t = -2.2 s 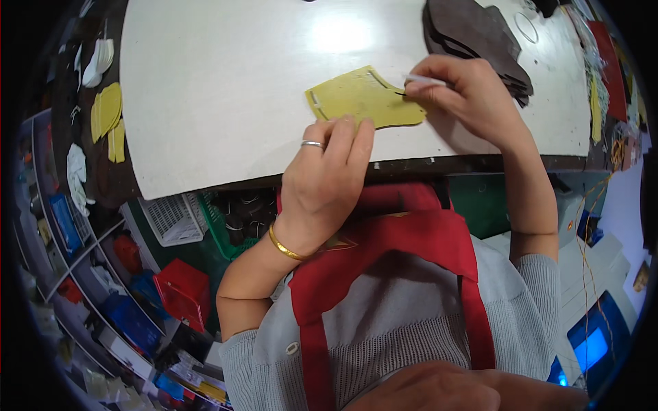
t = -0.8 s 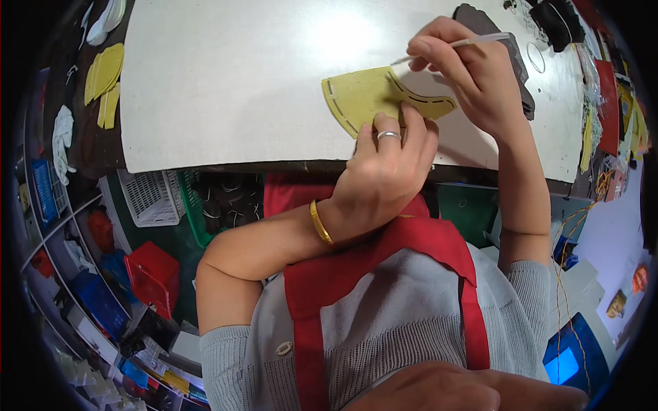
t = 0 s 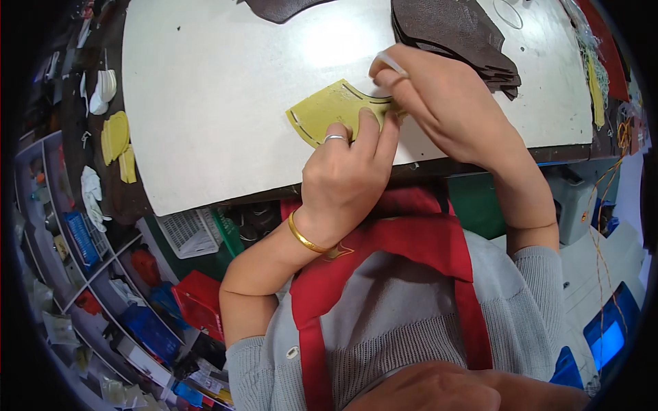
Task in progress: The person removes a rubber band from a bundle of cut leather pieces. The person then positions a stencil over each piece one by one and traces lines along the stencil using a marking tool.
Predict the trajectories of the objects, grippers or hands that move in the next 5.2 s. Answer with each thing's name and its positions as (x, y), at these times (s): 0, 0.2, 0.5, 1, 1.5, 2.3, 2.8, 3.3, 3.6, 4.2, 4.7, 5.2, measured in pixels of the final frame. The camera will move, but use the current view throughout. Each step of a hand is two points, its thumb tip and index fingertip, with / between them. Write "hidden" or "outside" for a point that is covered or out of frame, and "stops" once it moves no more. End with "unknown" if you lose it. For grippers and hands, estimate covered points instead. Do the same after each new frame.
yellow stencil: (337, 111) (337, 112) (333, 111) (338, 110) (437, 21) (339, 118) (342, 115) (310, 114) (330, 119) (337, 117) (341, 111) (479, 6)
white marking pen: (392, 64) (448, 61) (393, 69) (459, 82) (472, 31) (384, 103) (419, 84) (332, 107) (325, 64) (419, 89) (369, 95) (542, 47)
brown leather piece: hidden hidden hidden hidden (444, 58) (454, 28) (454, 28) (454, 28) (454, 28) (454, 28) (454, 28) hidden
brown leather piece: hidden hidden hidden hidden outside hidden hidden hidden hidden hidden hidden (438, 32)
brown leather piece: hidden hidden hidden hidden hidden hidden hidden hidden hidden hidden (294, 1) (321, 50)
left hand: (375, 140)/(387, 115) (375, 141)/(393, 112) (380, 142)/(389, 119) (371, 137)/(392, 109) (321, 43)/(323, 22) (333, 163)/(338, 143) (337, 161)/(355, 131) (387, 172)/(380, 137) (386, 161)/(387, 130) (382, 149)/(383, 130) (365, 149)/(375, 129) (311, 93)/(310, 74)
right hand: (395, 81)/(390, 72) (408, 78)/(401, 66) (355, 85)/(360, 77) (418, 83)/(424, 81) (467, 54)/(463, 42) (374, 113)/(375, 100) (412, 107)/(415, 91) (314, 129)/(323, 127) (302, 95)/(309, 82) (382, 94)/(396, 89) (386, 97)/(394, 89) (510, 39)/(505, 31)

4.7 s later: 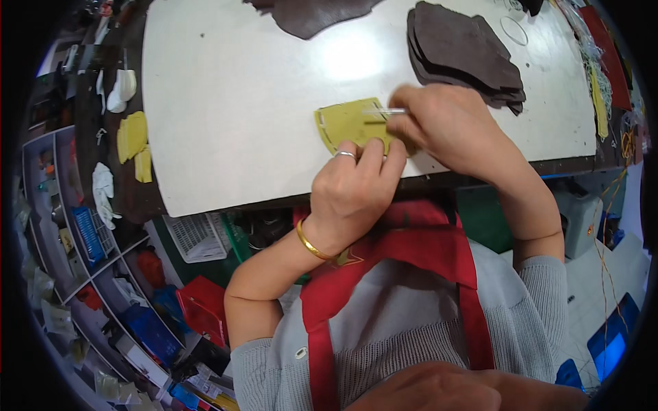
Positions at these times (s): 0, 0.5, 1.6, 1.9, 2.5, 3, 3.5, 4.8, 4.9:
yellow stencil: (358, 124) (486, 26) (357, 130) (358, 131) (325, 122) (356, 132) (355, 130) stops
white marking pen: (385, 111) (545, 64) (432, 140) (448, 119) (335, 133) (415, 78) (440, 139) (417, 118) (416, 120)
brown leather piece: (317, 17) (340, 66) hidden hidden hidden hidden hidden (458, 43) (458, 43)
brown leather piece: hidden (324, 18) hidden hidden hidden hidden hidden (378, 153) (378, 153)
left hand: (379, 161)/(389, 143) (329, 107)/(330, 88) (347, 173)/(369, 142) (381, 176)/(387, 145) (405, 182)/(404, 149) (397, 171)/(409, 143) (394, 169)/(402, 149) (349, 166)/(350, 153) (351, 168)/(354, 151)
right hand: (400, 113)/(407, 105) (515, 58)/(511, 50) (428, 133)/(425, 124) (409, 103)/(411, 98) (330, 150)/(331, 139) (379, 91)/(385, 91) (440, 119)/(452, 123) (403, 119)/(402, 113) (405, 119)/(404, 112)

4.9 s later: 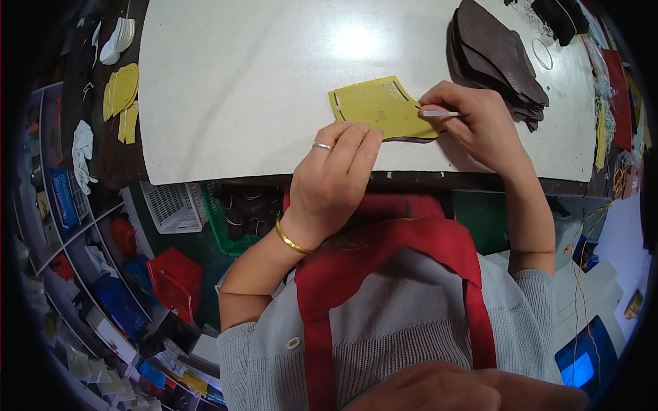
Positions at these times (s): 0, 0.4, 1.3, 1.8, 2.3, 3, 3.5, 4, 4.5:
yellow stencil: (380, 109) (381, 108) (382, 109) (376, 109) (379, 109) (429, 61) (434, 82) (370, 105) (374, 102)
white marking pen: (440, 114) (460, 109) (444, 54) (499, 121) (491, 114) (482, 102) (506, 114) (420, 109) (452, 103)
brown leather piece: (404, 140) hidden hidden hidden hidden (460, 94) (501, 48) stops
brown leather piece: hidden hidden hidden hidden hidden outside (372, 100) (407, 138) hidden
left hand: (366, 151)/(375, 133) (371, 152)/(399, 124) (419, 158)/(425, 130) (415, 149)/(430, 124) (415, 149)/(431, 127) (408, 101)/(422, 89) (361, 148)/(374, 132) (354, 145)/(365, 125) (368, 149)/(397, 121)
right hand: (430, 111)/(428, 104) (451, 112)/(453, 102) (398, 63)/(398, 64) (464, 109)/(476, 111) (463, 108)/(456, 107) (473, 94)/(474, 83) (489, 95)/(482, 86) (408, 107)/(408, 96) (443, 107)/(453, 91)

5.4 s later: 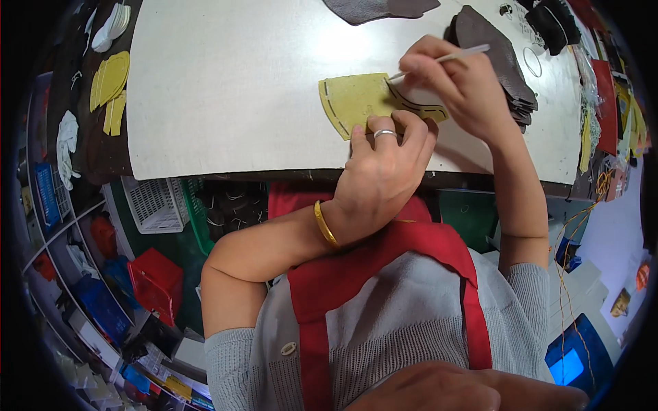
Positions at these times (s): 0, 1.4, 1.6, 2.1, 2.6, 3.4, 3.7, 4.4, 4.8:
yellow stencil: (368, 102) (414, 87) (375, 108) (368, 105) (366, 105) (361, 104) (365, 107) (454, 56) (555, 78)
white marking pen: (442, 60) (488, 109) (431, 103) (440, 92) (492, 114) (433, 66) (485, 111) (485, 70) hidden
stack of brown leather pieces: (496, 60) (496, 60) (496, 60) (496, 60) (496, 60) (496, 60) (496, 60) (496, 60) (514, 68)
brown leather piece: (372, 8) (369, 106) (329, 99) hidden hidden hidden hidden (471, 102) hidden
left hand: (402, 147)/(416, 117) (354, 140)/(362, 128) (350, 147)/(358, 135) (354, 148)/(376, 121) (390, 151)/(404, 123) (408, 150)/(414, 124) (405, 147)/(415, 128) (427, 133)/(442, 130) (484, 80)/(522, 60)
right hand: (401, 60)/(395, 60) (465, 101)/(462, 93) (418, 110)/(415, 99) (432, 106)/(435, 95) (449, 94)/(452, 84) (392, 70)/(397, 71) (455, 102)/(462, 104) (482, 84)/(480, 75) (570, 109)/(557, 108)

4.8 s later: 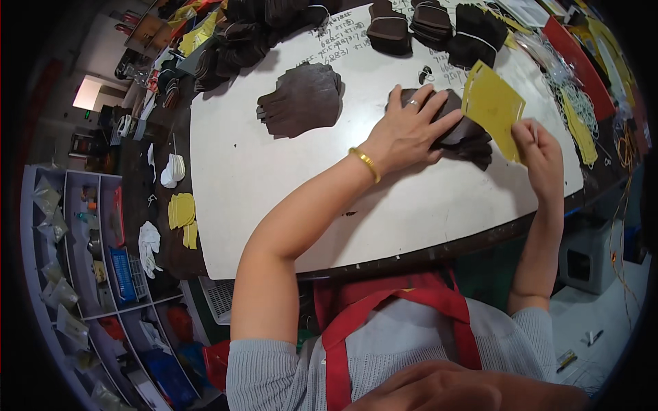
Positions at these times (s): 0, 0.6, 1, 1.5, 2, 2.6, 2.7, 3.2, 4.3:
yellow stencil: (493, 105) (527, 103) (369, 232) (399, 167) (370, 202) (350, 217) (351, 215) (350, 212) (347, 211)
white marking pen: hidden hidden hidden (433, 141) (407, 167) (381, 189) (383, 187) (381, 195) (380, 186)
stack of brown leather pieces: (452, 127) (450, 96) (450, 96) (450, 96) (450, 96) (450, 96) (450, 96) (450, 96) hidden
loose pile of brown leather pieces: (301, 100) (308, 123) (288, 185) (290, 173) (301, 164) stops
brown leather piece: hidden hidden hidden (304, 175) (326, 223) (305, 209) (306, 206) hidden hidden
left hand: (439, 152)/(459, 113) (326, 98)/(316, 81) (354, 227)/(361, 196) (321, 203)/(326, 183) (364, 258)/(360, 244) (362, 250)/(349, 232) (364, 249)/(351, 231) (365, 245)/(353, 227) (361, 242)/(354, 225)
right hand: (520, 123)/(512, 132) (534, 124)/(522, 123) (377, 191)/(375, 194) (414, 158)/(411, 156) (392, 183)/(390, 178) (368, 197)/(372, 190) (369, 196)/(373, 189) (371, 197)/(371, 188) (375, 202)/(379, 189)

